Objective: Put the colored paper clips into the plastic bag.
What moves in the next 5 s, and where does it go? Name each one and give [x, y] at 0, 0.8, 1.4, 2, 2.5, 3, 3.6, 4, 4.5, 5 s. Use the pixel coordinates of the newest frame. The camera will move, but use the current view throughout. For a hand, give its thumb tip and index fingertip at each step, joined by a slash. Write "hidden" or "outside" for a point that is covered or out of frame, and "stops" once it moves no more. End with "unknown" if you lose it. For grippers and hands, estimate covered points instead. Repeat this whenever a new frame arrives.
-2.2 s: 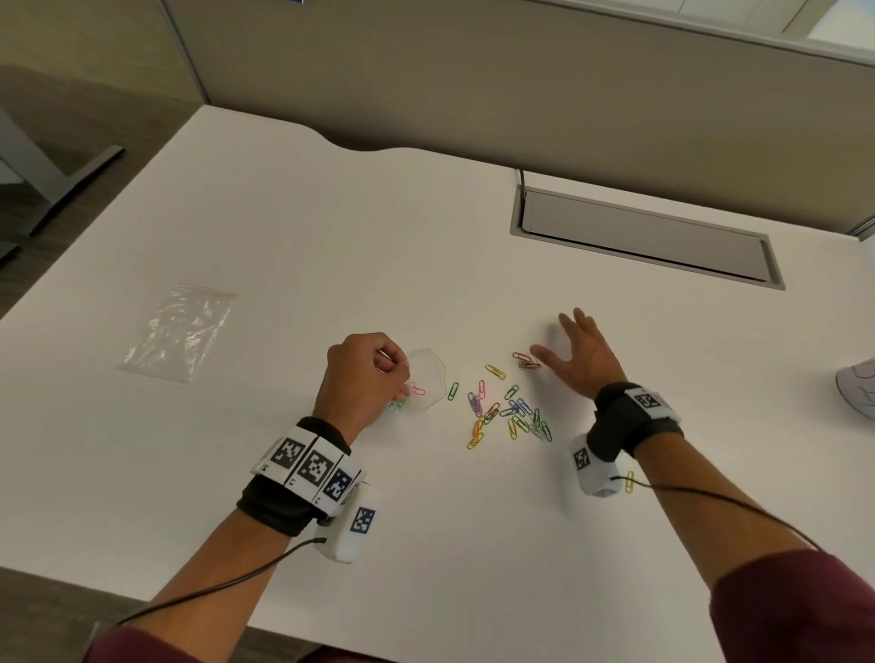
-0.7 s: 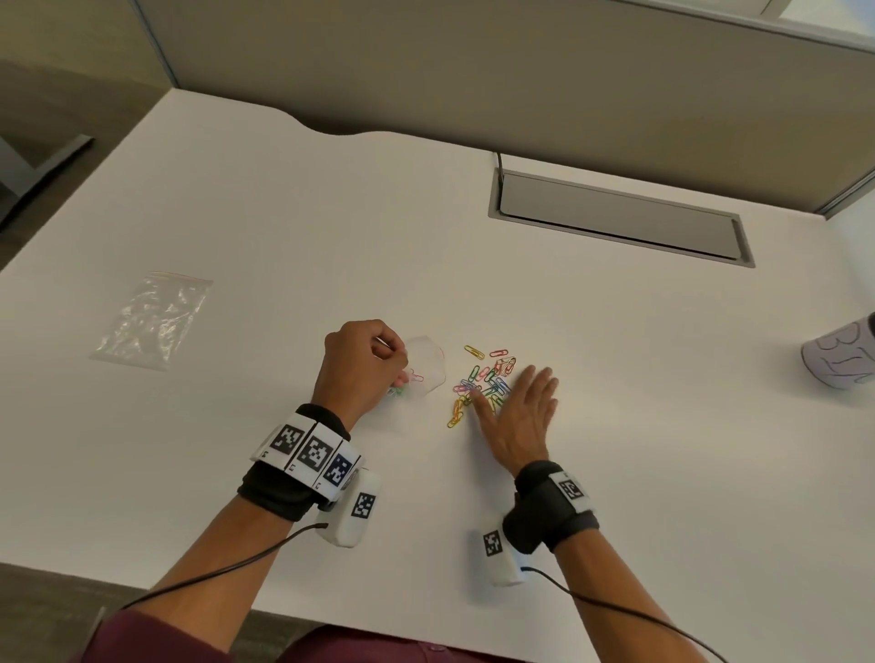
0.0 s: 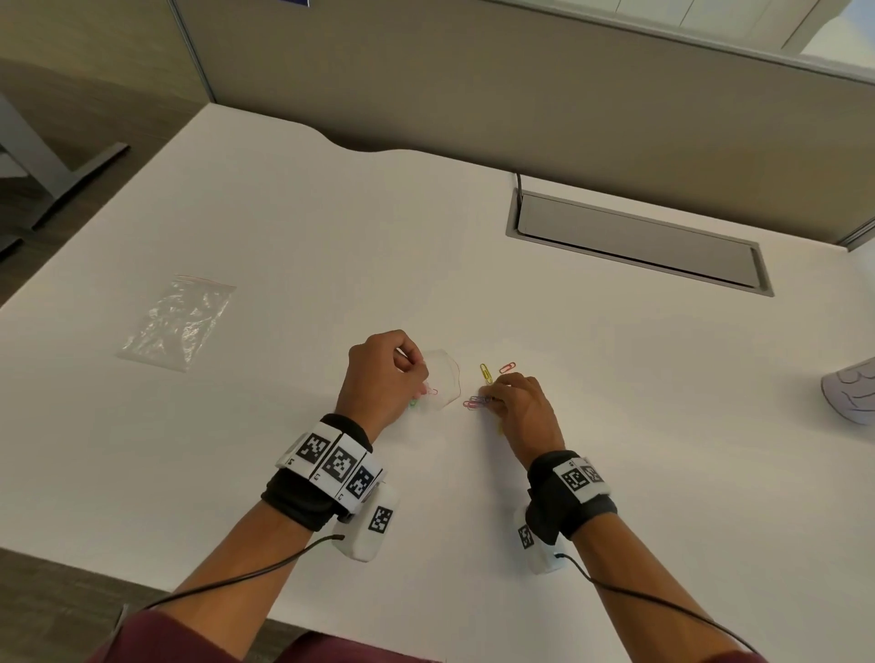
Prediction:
bunch of colored paper clips: [492, 394] [496, 408] [446, 382] [510, 421] [496, 406] [488, 402] [483, 408] [474, 400] stops
right hand: [491, 402]/[483, 395] [473, 379]/[472, 377] [457, 371]/[442, 370] [503, 397]/[502, 367] [494, 427]/[502, 391] [486, 418]/[479, 388] [493, 408]/[490, 405] [463, 387]/[463, 383] [486, 361]/[467, 355] [465, 415]/[472, 382]

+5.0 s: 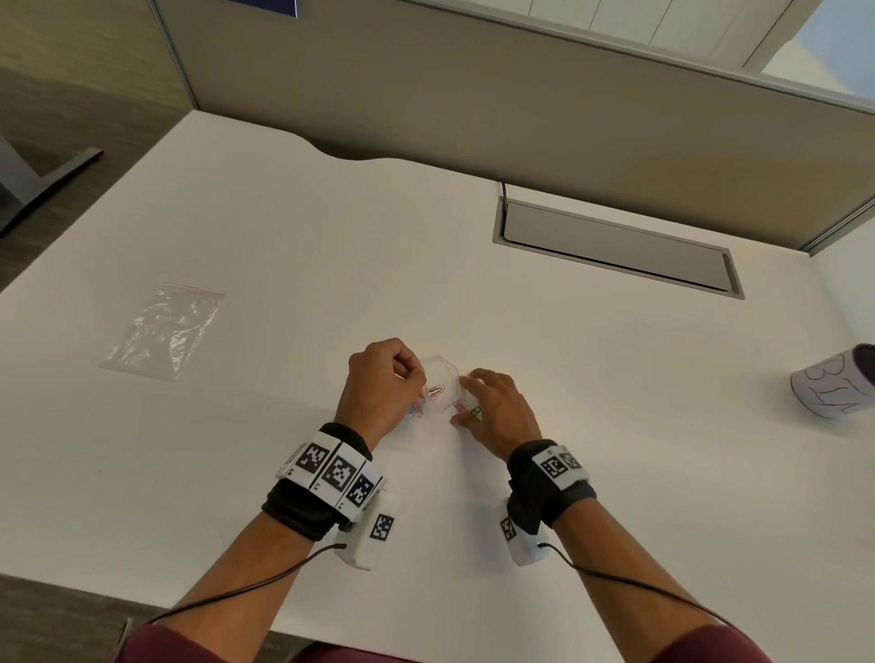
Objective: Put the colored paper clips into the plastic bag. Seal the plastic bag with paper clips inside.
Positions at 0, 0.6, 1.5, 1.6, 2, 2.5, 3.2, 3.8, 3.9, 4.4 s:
clear zip plastic bag: [433, 388] [436, 388] [435, 386] [434, 387] [434, 387] [434, 386] [436, 387] [408, 382] [407, 383] [421, 376]
bunch of colored paper clips: [469, 410] [464, 406] [455, 389] [444, 387] [427, 395] [427, 394] [427, 395] [398, 399] [398, 399] [428, 392]
left hand: [413, 371]/[416, 375] [415, 371]/[417, 375] [420, 369]/[419, 373] [421, 369]/[419, 373] [416, 370]/[415, 372] [414, 370]/[413, 372] [417, 369]/[417, 371] [404, 352]/[398, 348] [399, 350]/[392, 337] [402, 379]/[396, 360]
right hand: [458, 418]/[464, 386] [468, 409]/[470, 411] [463, 380]/[462, 380] [455, 380]/[449, 380] [482, 370]/[462, 367] [478, 422]/[479, 410] [475, 379]/[472, 386] [414, 399]/[423, 391] [411, 392]/[426, 393] [444, 372]/[439, 370]

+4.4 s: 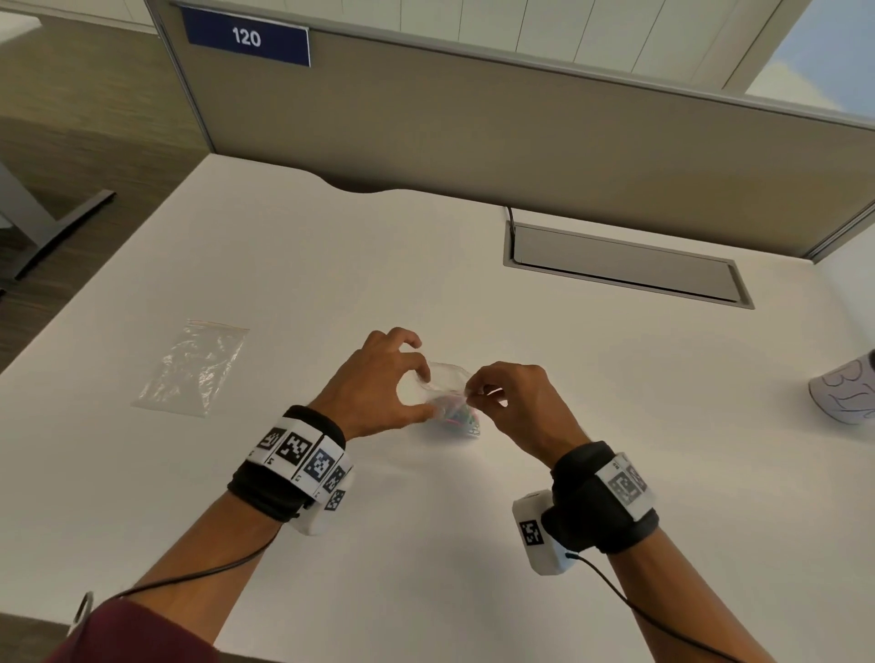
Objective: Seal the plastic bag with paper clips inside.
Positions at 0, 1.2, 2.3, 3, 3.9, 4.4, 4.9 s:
clear zip plastic bag: [450, 402] [452, 417] [455, 426] [459, 426] [464, 425] stops
bunch of colored paper clips: [458, 418] [447, 431] [452, 435] [456, 435] [462, 434] stops
left hand: [431, 406]/[424, 387] [456, 407]/[444, 382] [466, 401]/[463, 373] [463, 403]/[458, 369] [461, 405]/[449, 377] [450, 403]/[437, 376] [446, 402]/[428, 372]
right hand: [472, 397]/[467, 396] [496, 400]/[519, 388] [486, 403]/[504, 397] [481, 406]/[499, 398] [479, 405]/[492, 392] [473, 405]/[490, 390] [481, 404]/[498, 390]

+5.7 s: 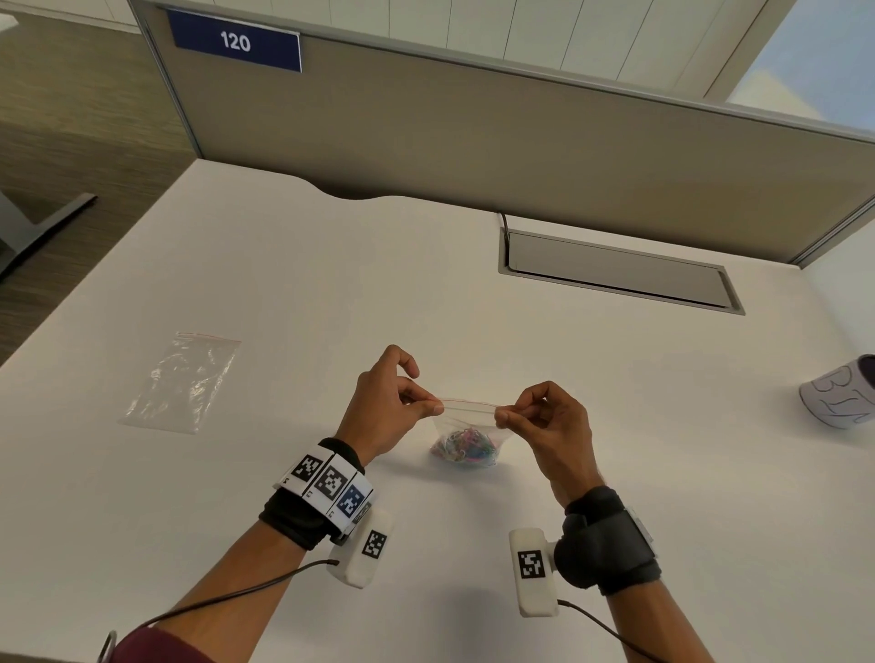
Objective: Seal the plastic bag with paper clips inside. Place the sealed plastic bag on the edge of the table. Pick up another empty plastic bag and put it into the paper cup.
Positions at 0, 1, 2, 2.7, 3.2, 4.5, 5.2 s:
clear zip plastic bag: [468, 433] [471, 412] hidden hidden [472, 246] stops
bunch of colored paper clips: [465, 447] [472, 428] hidden hidden [469, 251] stops
left hand: [439, 406]/[412, 380] [465, 445]/[444, 413] unknown
right hand: [499, 414]/[518, 409] [483, 410]/[487, 399] unknown

